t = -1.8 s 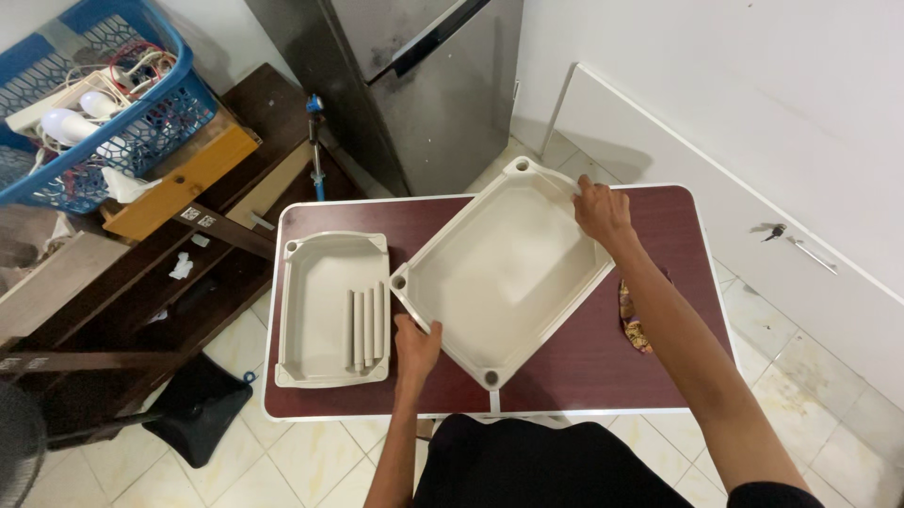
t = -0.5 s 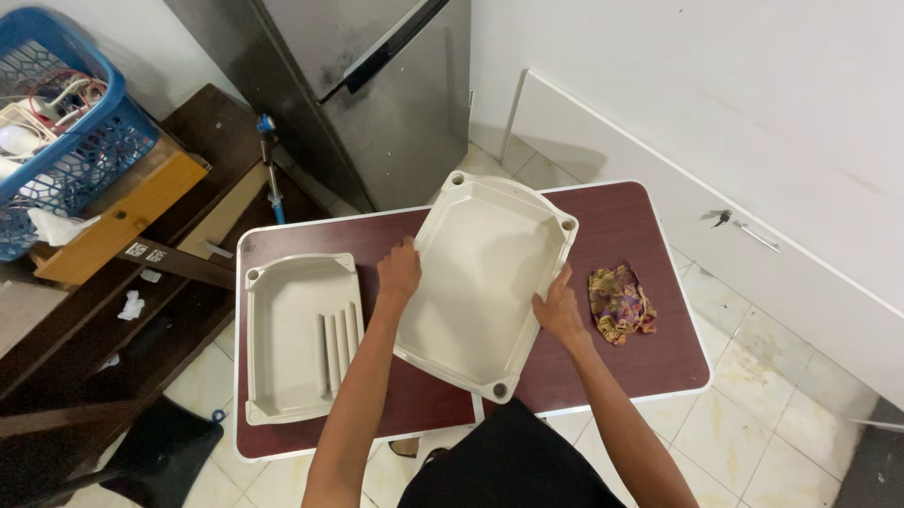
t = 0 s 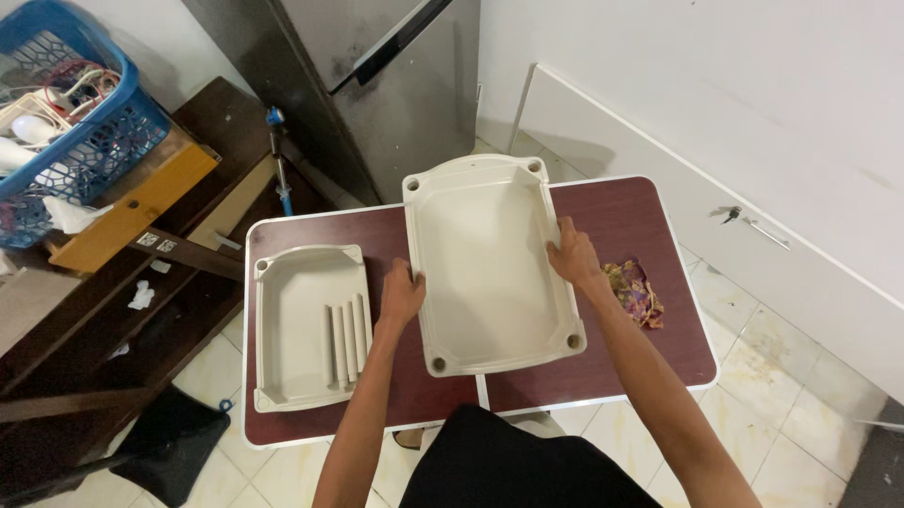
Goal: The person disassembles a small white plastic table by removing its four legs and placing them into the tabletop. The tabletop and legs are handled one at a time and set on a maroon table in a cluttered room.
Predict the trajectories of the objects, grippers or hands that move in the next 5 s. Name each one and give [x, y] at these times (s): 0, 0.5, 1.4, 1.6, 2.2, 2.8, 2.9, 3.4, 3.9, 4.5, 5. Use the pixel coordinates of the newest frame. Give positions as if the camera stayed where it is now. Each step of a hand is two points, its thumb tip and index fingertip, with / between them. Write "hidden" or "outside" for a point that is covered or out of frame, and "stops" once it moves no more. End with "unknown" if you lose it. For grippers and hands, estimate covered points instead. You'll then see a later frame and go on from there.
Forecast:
large cream plastic tray table: [490, 267] [480, 278] [482, 273] [483, 272] [494, 267] [481, 266] [479, 271] [478, 284] stops
left hand: [421, 272]/[411, 271] [425, 307]/[413, 308] [407, 217]/[393, 186] [408, 216]/[401, 197] [394, 238]/[388, 227] [384, 294]/[370, 287] [383, 302]/[369, 297] [384, 324]/[372, 318] [387, 306]/[358, 297] [596, 335]/[599, 300] [578, 341]/[593, 325]
right hand: [549, 243]/[560, 222] [527, 234]/[530, 214] [551, 310]/[588, 285] [554, 318]/[584, 283] [598, 288]/[610, 246] [573, 228]/[576, 215] [568, 226]/[570, 214] [563, 238]/[566, 226] [571, 230]/[575, 230] [562, 344]/[563, 316] [544, 328]/[567, 296]

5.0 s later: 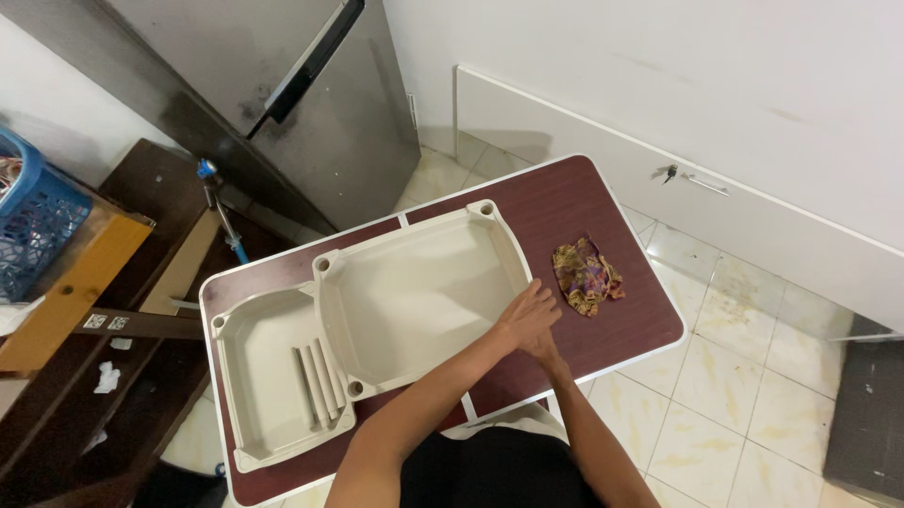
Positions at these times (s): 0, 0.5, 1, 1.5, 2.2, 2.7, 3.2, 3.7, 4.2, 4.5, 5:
left hand: [535, 334]/[546, 315] [527, 337]/[533, 319] [528, 331]/[533, 313] [525, 338]/[532, 298] [526, 329]/[531, 302] [530, 327]/[535, 299] [532, 333]/[536, 306] [531, 332]/[534, 305] [538, 334]/[539, 309] [534, 331]/[538, 302] [538, 335]/[544, 301]
right hand: [502, 327]/[518, 292] [503, 329]/[515, 294] [501, 320]/[519, 298] [499, 332]/[514, 300] [504, 329]/[515, 300] [505, 332]/[520, 302] [508, 329]/[518, 299] [509, 331]/[519, 302] [513, 326]/[524, 307] [511, 336]/[518, 313] [515, 331]/[519, 313]

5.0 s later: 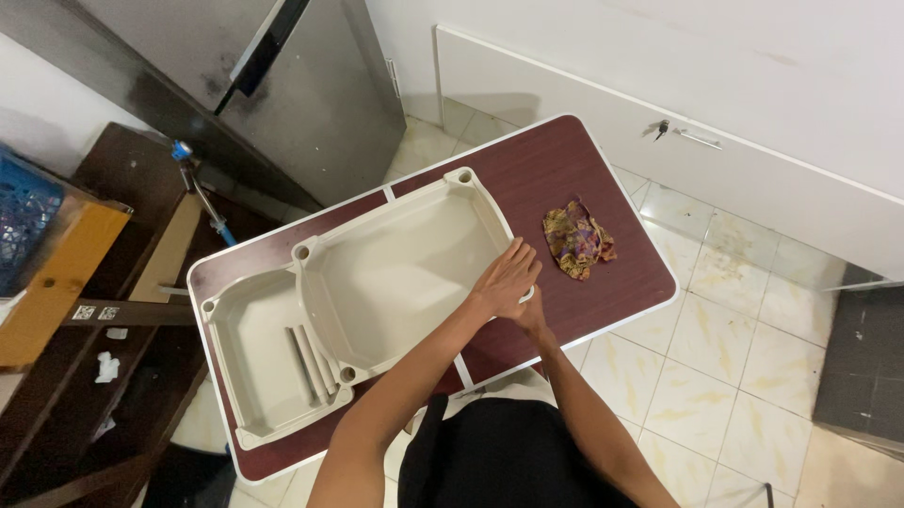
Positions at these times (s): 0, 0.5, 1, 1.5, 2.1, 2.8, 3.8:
left hand: [518, 302]/[524, 267] [487, 260]/[489, 225] [320, 295]/[296, 268] [295, 376]/[272, 351] [360, 370]/[348, 360] [362, 363]/[346, 354] [370, 357]/[345, 349]
right hand: [498, 299]/[502, 281] [533, 279]/[535, 248] [458, 200]/[455, 173] [348, 286]/[330, 265] [314, 401]/[307, 370] [335, 402]/[323, 386] [339, 403]/[328, 386]

